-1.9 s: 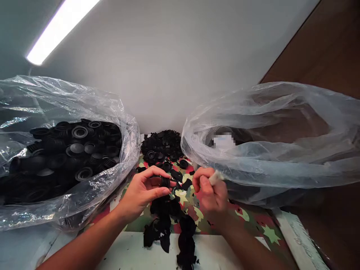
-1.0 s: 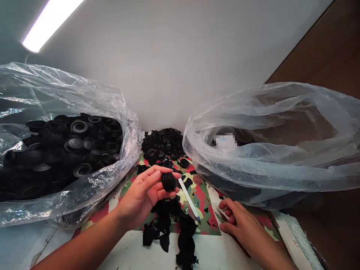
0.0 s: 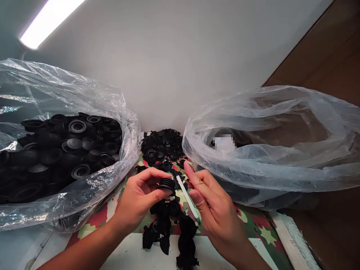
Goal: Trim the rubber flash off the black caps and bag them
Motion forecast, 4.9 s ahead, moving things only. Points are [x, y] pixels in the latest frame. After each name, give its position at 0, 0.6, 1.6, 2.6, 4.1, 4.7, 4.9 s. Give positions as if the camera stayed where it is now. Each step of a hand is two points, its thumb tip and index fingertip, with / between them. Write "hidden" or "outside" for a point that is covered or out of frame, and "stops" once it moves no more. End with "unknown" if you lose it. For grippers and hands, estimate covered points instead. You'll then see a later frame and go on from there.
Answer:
small metal snips: [198, 182] [181, 181] [178, 183] [177, 189] [196, 177] [194, 179] [197, 178]
black ribbed rubber cap: [166, 186] [167, 188] [167, 188] [168, 189] [172, 177] [174, 181] [175, 181]
left hand: [172, 192]/[170, 180] [173, 193]/[171, 182] [173, 194]/[173, 184] [171, 192]/[172, 182] [170, 180]/[169, 168] [174, 186]/[172, 176] [174, 186]/[171, 178]
right hand: [190, 188]/[182, 163] [183, 189]/[170, 175] [185, 189]/[174, 178] [182, 194]/[173, 181] [177, 178]/[175, 179] [176, 182]/[171, 175] [177, 182]/[173, 175]

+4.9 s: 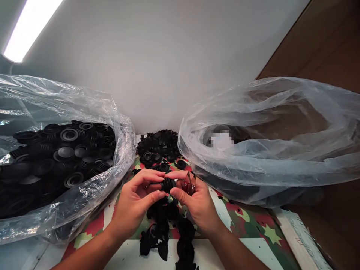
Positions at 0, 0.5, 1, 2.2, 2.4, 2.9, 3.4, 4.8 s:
white flat trimming stick: [189, 210] [189, 210] [189, 210] [189, 210] [189, 210] [185, 202] [212, 175] [181, 204]
small metal snips: [190, 181] [182, 188] [185, 193] [220, 206] hidden hidden hidden [236, 213]
black rubber flash strip: [185, 244] [185, 244] [185, 244] [185, 244] [185, 244] [185, 246] [180, 195] [170, 203]
left hand: [166, 191]/[163, 183] [159, 181]/[159, 171] [168, 192]/[167, 179] [60, 134]/[60, 139] [126, 183]/[132, 188] [174, 222]/[178, 207] [170, 182]/[168, 184] [162, 195]/[170, 193]
right hand: [169, 187]/[167, 179] [165, 191]/[161, 176] [165, 192]/[162, 179] [216, 204]/[209, 196] [208, 200]/[201, 198] [181, 195]/[178, 186] [187, 169]/[184, 170] [168, 193]/[167, 199]

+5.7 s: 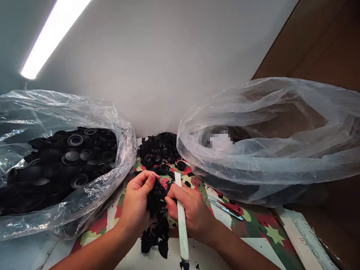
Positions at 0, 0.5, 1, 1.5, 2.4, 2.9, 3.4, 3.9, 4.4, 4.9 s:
white flat trimming stick: [182, 218] [186, 204] [190, 167] [191, 173] [203, 215] [203, 215] [202, 197] [187, 209] [162, 212] [168, 216]
black rubber flash strip: [159, 202] [170, 201] [177, 202] [177, 202] [177, 202] [177, 202] [177, 202] [176, 199] [173, 204] [170, 208]
black ribbed rubber cap: [154, 184] [153, 175] [157, 175] [159, 178] [159, 188] [158, 189] [162, 186] hidden hidden hidden
left hand: [152, 165]/[151, 175] [155, 176]/[157, 169] [158, 175]/[162, 169] [162, 181]/[164, 172] [164, 187]/[166, 189] [164, 188]/[166, 189] [166, 188]/[168, 183] [169, 200]/[169, 172] [158, 190]/[173, 176] [161, 191]/[162, 194]
right hand: [171, 202]/[175, 216] [167, 188]/[167, 196] [187, 169]/[180, 179] [191, 182]/[180, 168] [172, 194]/[170, 199] [172, 194]/[170, 199] [179, 178]/[177, 184] [172, 185]/[162, 176] [162, 185]/[166, 189] [163, 188]/[167, 195]

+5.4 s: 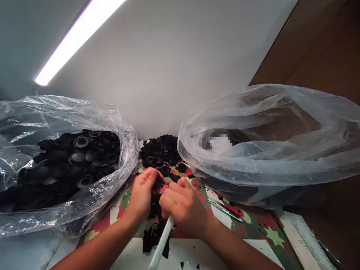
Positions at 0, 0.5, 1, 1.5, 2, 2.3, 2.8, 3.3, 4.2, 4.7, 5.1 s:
white flat trimming stick: [162, 241] [188, 185] [197, 181] [196, 180] [198, 175] [195, 174] [180, 180] [182, 177] [168, 192] [159, 221] [166, 225]
black rubber flash strip: [174, 204] [176, 199] [176, 199] [176, 199] [176, 199] [176, 199] [176, 199] [175, 192] [168, 201] [158, 196] [160, 197]
black ribbed rubber cap: [158, 181] [158, 178] [166, 184] [162, 181] [155, 174] [147, 171] hidden hidden hidden hidden hidden
left hand: [158, 165]/[158, 179] [165, 183]/[164, 171] [171, 190]/[168, 179] [165, 178]/[163, 177] [153, 168]/[160, 174] [149, 174]/[151, 167] [119, 156]/[117, 150] [167, 194]/[168, 186] [161, 188]/[171, 185] [165, 176]/[162, 185] [167, 171]/[164, 183]
right hand: [161, 202]/[166, 216] [178, 174]/[171, 179] [173, 182]/[176, 194] [178, 176]/[181, 193] [187, 169]/[176, 172] [183, 170]/[179, 177] [182, 193]/[181, 188] [175, 191]/[179, 185] [176, 187]/[171, 194] [166, 197]/[168, 207] [168, 196]/[171, 211]

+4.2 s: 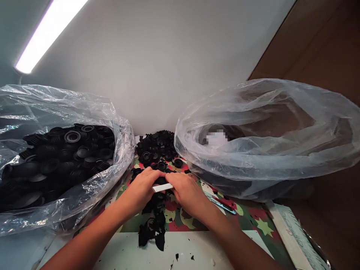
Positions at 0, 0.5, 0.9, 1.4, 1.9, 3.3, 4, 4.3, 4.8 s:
white flat trimming stick: [164, 187] [155, 217] [161, 220] [179, 192] [176, 190] [171, 196] [188, 218] [175, 196] [192, 192]
black rubber flash strip: [163, 197] [154, 192] [156, 193] [163, 192] [163, 193] [168, 188] hidden hidden hidden
black ribbed rubber cap: [161, 181] [155, 182] [155, 183] [156, 178] [160, 182] [162, 186] [154, 181] [149, 178] [161, 180]
left hand: [157, 184]/[166, 180] [161, 172]/[158, 181] [162, 167]/[159, 178] [161, 173]/[162, 177] [163, 177]/[167, 180] [164, 189]/[168, 184] [154, 186]/[156, 196] [154, 180]/[152, 174] [164, 185]/[164, 177]
right hand: [172, 182]/[166, 189] [161, 192]/[163, 202] [163, 191]/[166, 206] [167, 179]/[166, 180] [172, 179]/[169, 184] [166, 194]/[168, 188] [173, 192]/[189, 204] [165, 187]/[175, 198] [169, 180]/[166, 183]

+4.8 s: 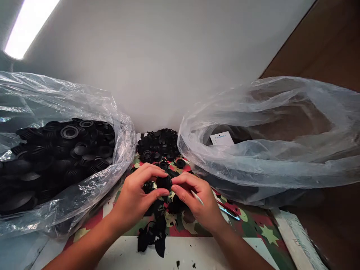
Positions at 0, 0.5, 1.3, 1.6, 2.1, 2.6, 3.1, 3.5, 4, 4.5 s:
white flat trimming stick: [198, 197] [212, 211] [201, 222] [190, 223] [199, 185] [207, 190] [178, 208] [173, 216] [165, 222] [175, 253]
black rubber flash strip: hidden hidden hidden hidden [182, 201] [182, 201] [170, 195] [167, 192] hidden hidden
black ribbed rubber cap: [164, 183] [164, 176] [161, 179] [164, 176] [155, 171] hidden hidden hidden hidden hidden
left hand: [168, 188]/[167, 180] [166, 180]/[160, 172] [167, 183]/[160, 175] [168, 183]/[160, 181] [155, 170]/[153, 166] [166, 190]/[171, 166] [173, 201]/[176, 173] [162, 194]/[174, 183] [160, 198]/[168, 197] [162, 172]/[157, 177]
right hand: [172, 184]/[169, 186] [182, 186]/[177, 182] [173, 195]/[172, 195] [178, 184]/[170, 186] [191, 168]/[187, 173] [189, 174]/[177, 169] [171, 182]/[172, 189] [170, 187]/[169, 184] [178, 197]/[172, 205] [162, 218]/[172, 233]

